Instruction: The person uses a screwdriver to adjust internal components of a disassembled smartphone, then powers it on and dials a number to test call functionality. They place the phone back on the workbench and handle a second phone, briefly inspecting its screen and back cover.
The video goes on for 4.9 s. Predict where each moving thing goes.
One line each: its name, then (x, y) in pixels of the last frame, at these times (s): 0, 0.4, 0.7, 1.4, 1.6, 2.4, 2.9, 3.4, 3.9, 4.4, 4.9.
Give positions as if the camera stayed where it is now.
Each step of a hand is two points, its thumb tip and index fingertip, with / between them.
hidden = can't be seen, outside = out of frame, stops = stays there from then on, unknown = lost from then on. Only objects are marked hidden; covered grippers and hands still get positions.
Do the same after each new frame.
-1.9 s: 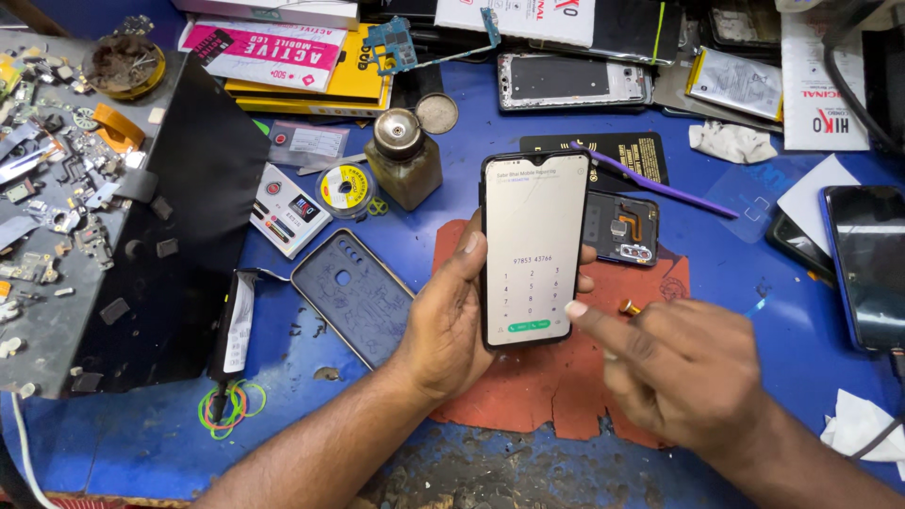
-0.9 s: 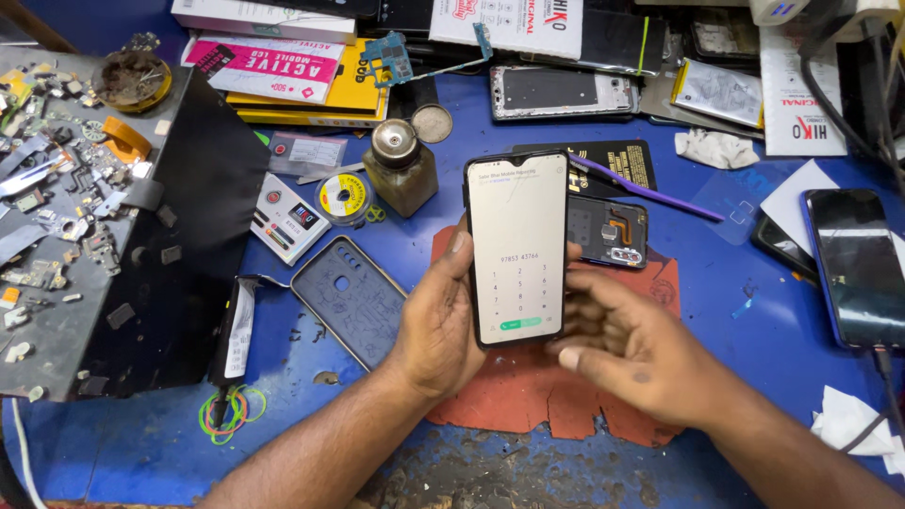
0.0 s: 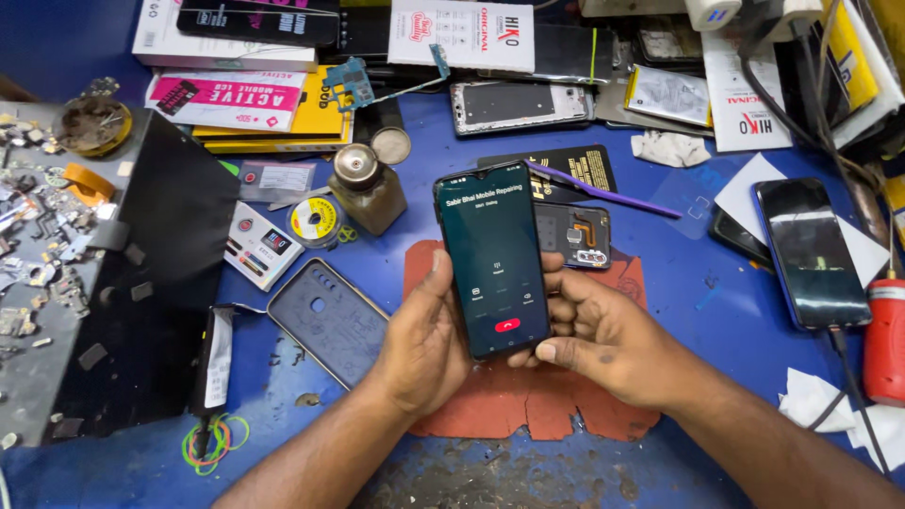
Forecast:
black smartphone with open back: (492, 260) (496, 266) (487, 267) (495, 262) (501, 263) stops
smartphone with red wallpaper: (737, 238) (737, 238) (737, 238) (737, 238) (737, 238) (780, 214) (780, 220) (790, 212) (786, 179) (779, 196) (780, 205)
blue-edged smartphone on charging cable: (810, 253) (810, 253) (810, 253) (810, 253) (817, 251) (751, 267) (757, 308) stops
white paper sheet: (749, 195) (749, 195) (749, 195) (749, 195) (749, 195) (685, 258) (681, 278) stops
left hand: (436, 242)/(530, 243) (440, 249)/(534, 256) (434, 254)/(519, 255) (442, 251)/(526, 249) (448, 250)/(532, 248) stops
right hand: (539, 343)/(512, 296) (543, 353)/(516, 298) (556, 332)/(540, 321) (784, 235)/(846, 174) (767, 272)/(852, 181) (730, 314)/(760, 206) (762, 296)/(788, 238) (784, 268)/(817, 185) (765, 236)/(834, 164) (744, 234)/(807, 193) (793, 240)/(845, 199)

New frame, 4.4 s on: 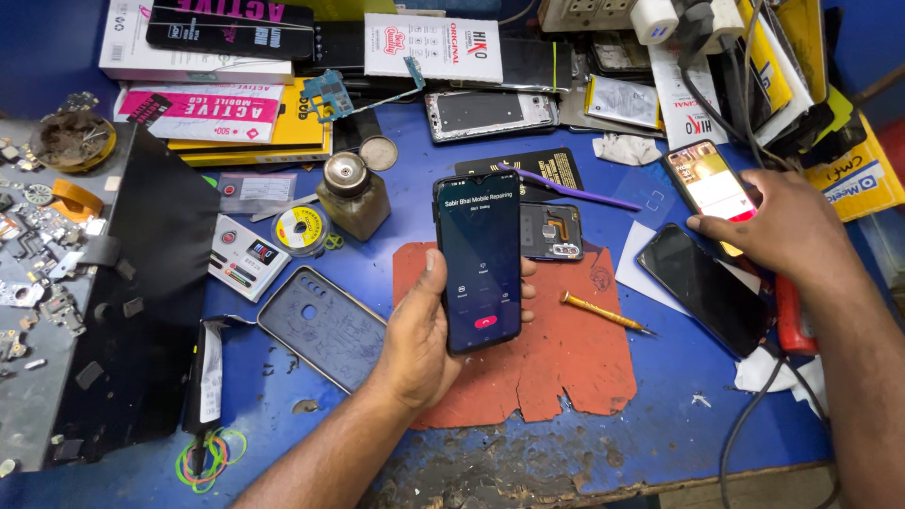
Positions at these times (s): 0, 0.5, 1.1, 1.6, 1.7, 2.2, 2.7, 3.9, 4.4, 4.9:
smartphone with red wallpaper: (714, 191) (715, 199) (714, 185) (848, 149) (843, 150) (839, 151) (824, 150) (805, 111) (802, 128) (803, 142)
left hand: (428, 248)/(509, 250) (429, 252)/(509, 250) (427, 250)/(509, 251) (427, 249)/(507, 250) (425, 251)/(504, 251) (419, 253)/(498, 253) (420, 251)/(499, 251) (419, 251)/(498, 252) (412, 258)/(492, 257) (411, 258)/(492, 256)
right hand: (688, 227)/(736, 188) (728, 230)/(767, 192) (702, 240)/(765, 174) (880, 192)/(842, 147) (853, 196)/(837, 141) (760, 211)/(853, 154) (753, 213)/(834, 156) (761, 180)/(821, 101) (776, 176)/(795, 122) (867, 141)/(786, 133)

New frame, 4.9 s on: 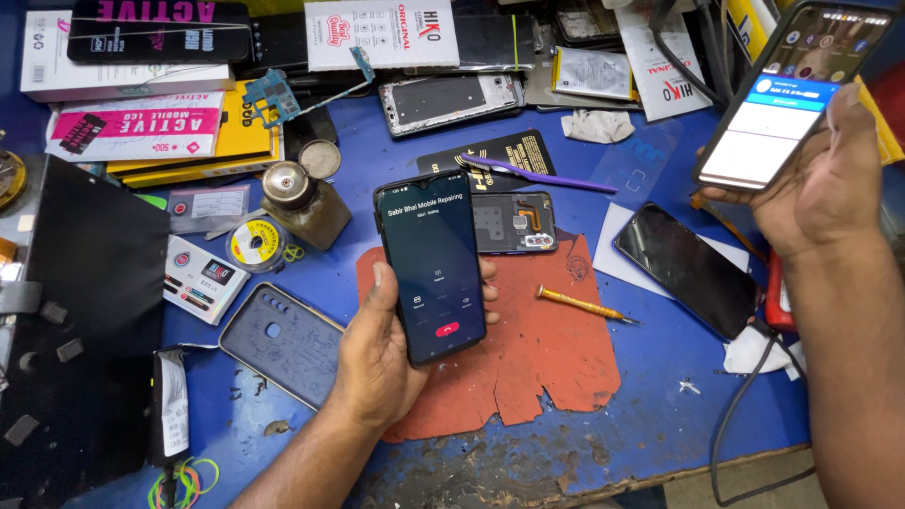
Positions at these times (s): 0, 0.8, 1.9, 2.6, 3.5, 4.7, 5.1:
black smartphone with open back: (431, 266) (432, 266) (433, 266) (442, 258) (437, 247) (580, 249) (424, 362)
smartphone with red wallpaper: (792, 98) (791, 101) (775, 102) (701, 160) (676, 169) stops
left hand: (374, 261)/(462, 251) (373, 261)/(462, 250) (377, 261)/(465, 251) (382, 253)/(468, 227) (373, 249)/(466, 224) (346, 273)/(359, 220) (471, 373)/(407, 301)
right hand: (860, 92)/(773, 89) (857, 90)/(775, 72) (834, 90)/(762, 82) (752, 102)/(724, 130) (720, 133)/(728, 126) (617, 291)/(602, 248) (479, 429)/(472, 390)

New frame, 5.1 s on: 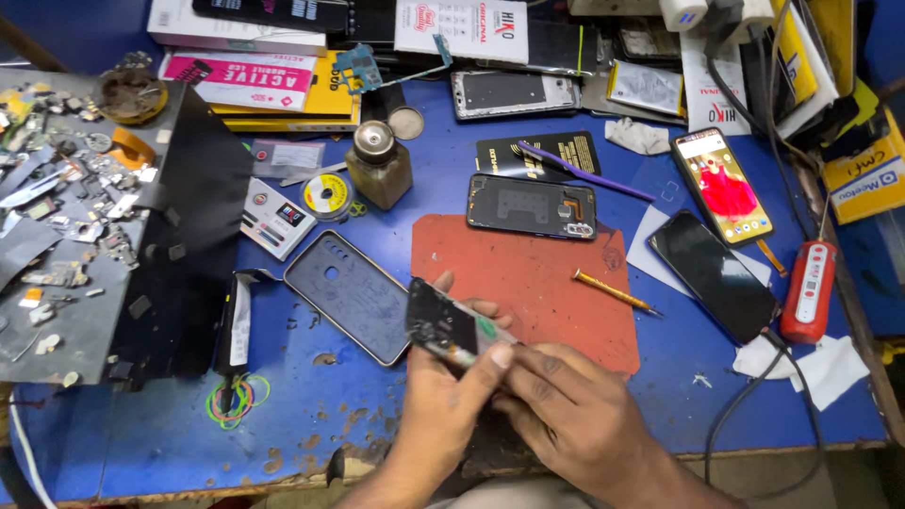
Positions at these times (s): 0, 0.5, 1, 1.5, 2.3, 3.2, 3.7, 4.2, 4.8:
black smartphone with open back: (460, 332) (453, 370) (452, 384) (424, 385) (443, 368) (515, 322) (522, 323) (511, 319) (514, 315)
black phone back cover: (532, 206) (532, 206) (529, 212) (555, 251) (583, 298) stops
left hand: (503, 348)/(448, 276) (449, 345)/(462, 290) (456, 368)/(469, 297) (412, 366)/(437, 295) (422, 344)/(430, 288) (458, 307)/(474, 301) (464, 311)/(480, 307) (464, 307)/(469, 310) (459, 298)/(467, 297)
right hand: (503, 401)/(504, 362) (562, 277)/(565, 257) (559, 249)/(564, 231) (585, 269)/(583, 236) (532, 392)/(542, 338) (537, 373)/(534, 301) (500, 388)/(565, 270) (503, 379)/(562, 279) (507, 373)/(561, 277)

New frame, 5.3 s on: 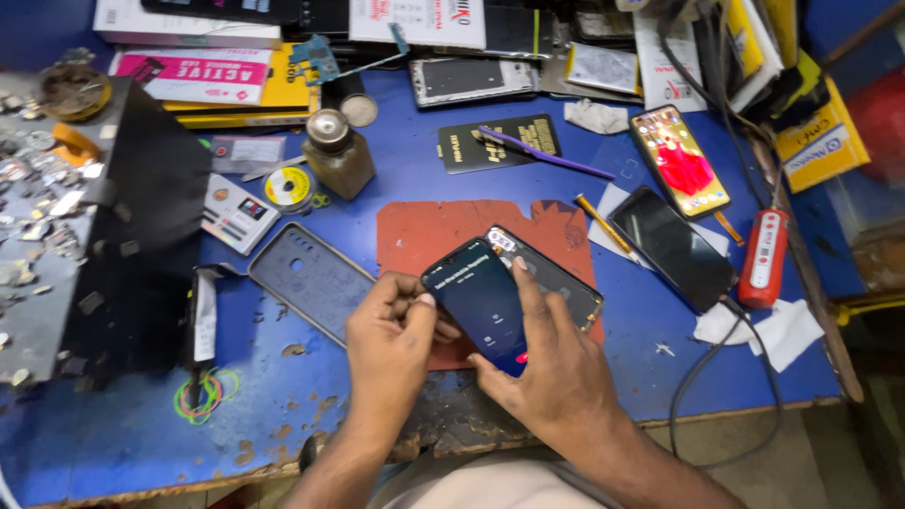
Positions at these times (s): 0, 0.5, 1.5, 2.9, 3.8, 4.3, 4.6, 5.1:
black smartphone with open back: (481, 304) (488, 313) (495, 302) (399, 343) (396, 329) (392, 316) (385, 305) (401, 255)
gold screwdriver: (607, 229) (607, 229) (607, 229) (657, 209) (571, 372) (544, 339) (508, 356) (490, 335)
left hand: (428, 295)/(433, 295) (426, 315)/(424, 283) (492, 357)/(492, 318) (389, 399)/(424, 276) (415, 387)/(408, 273) (429, 367)/(397, 268) (430, 349)/(379, 257) (457, 293)/(383, 232)
right hand: (475, 367)/(524, 260) (479, 388)/(516, 260) (484, 361)/(527, 249) (645, 229)/(650, 220) (555, 383)/(573, 361) (540, 353)/(564, 326) (507, 370)/(512, 351) (488, 347)/(490, 323)

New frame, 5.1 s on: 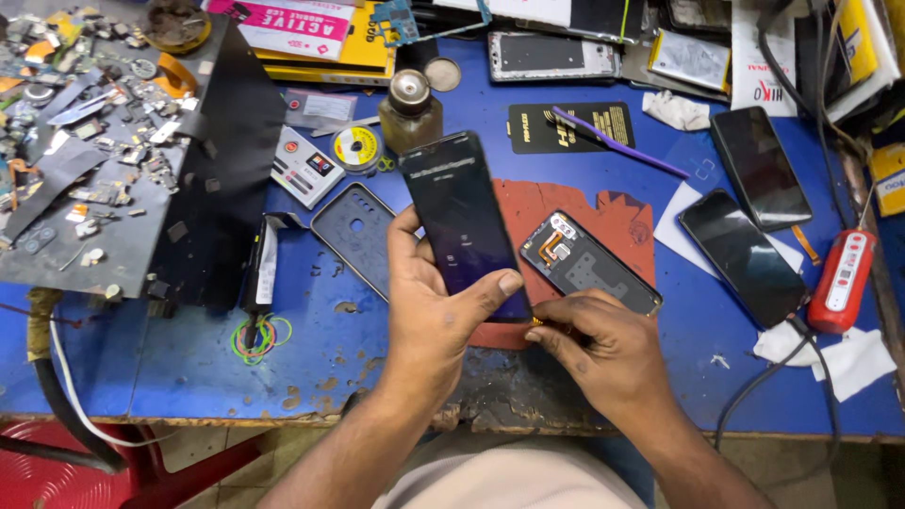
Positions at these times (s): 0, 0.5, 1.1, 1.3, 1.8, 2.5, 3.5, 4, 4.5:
black smartphone with open back: (464, 229) (497, 245) (503, 254) (492, 248) (423, 280) (417, 282) (476, 248) (519, 232) (515, 237)
gold screwdriver: (539, 322) (568, 313) (600, 302) (590, 306) (563, 315) (515, 331) hidden hidden hidden
left hand: (517, 275)/(446, 204) (462, 244)/(458, 194) (445, 249)/(467, 194) (541, 293)/(475, 210) (430, 324)/(455, 210) (452, 337)/(445, 210) (522, 273)/(474, 234) (554, 289)/(510, 227) (443, 250)/(528, 203)
right hand: (532, 334)/(537, 311) (557, 323)/(554, 306) (573, 316)/(563, 290) (563, 319)/(564, 289) (543, 344)/(537, 311) (537, 360)/(526, 319) (519, 342)/(529, 307) (552, 325)/(553, 326) (567, 324)/(555, 318)

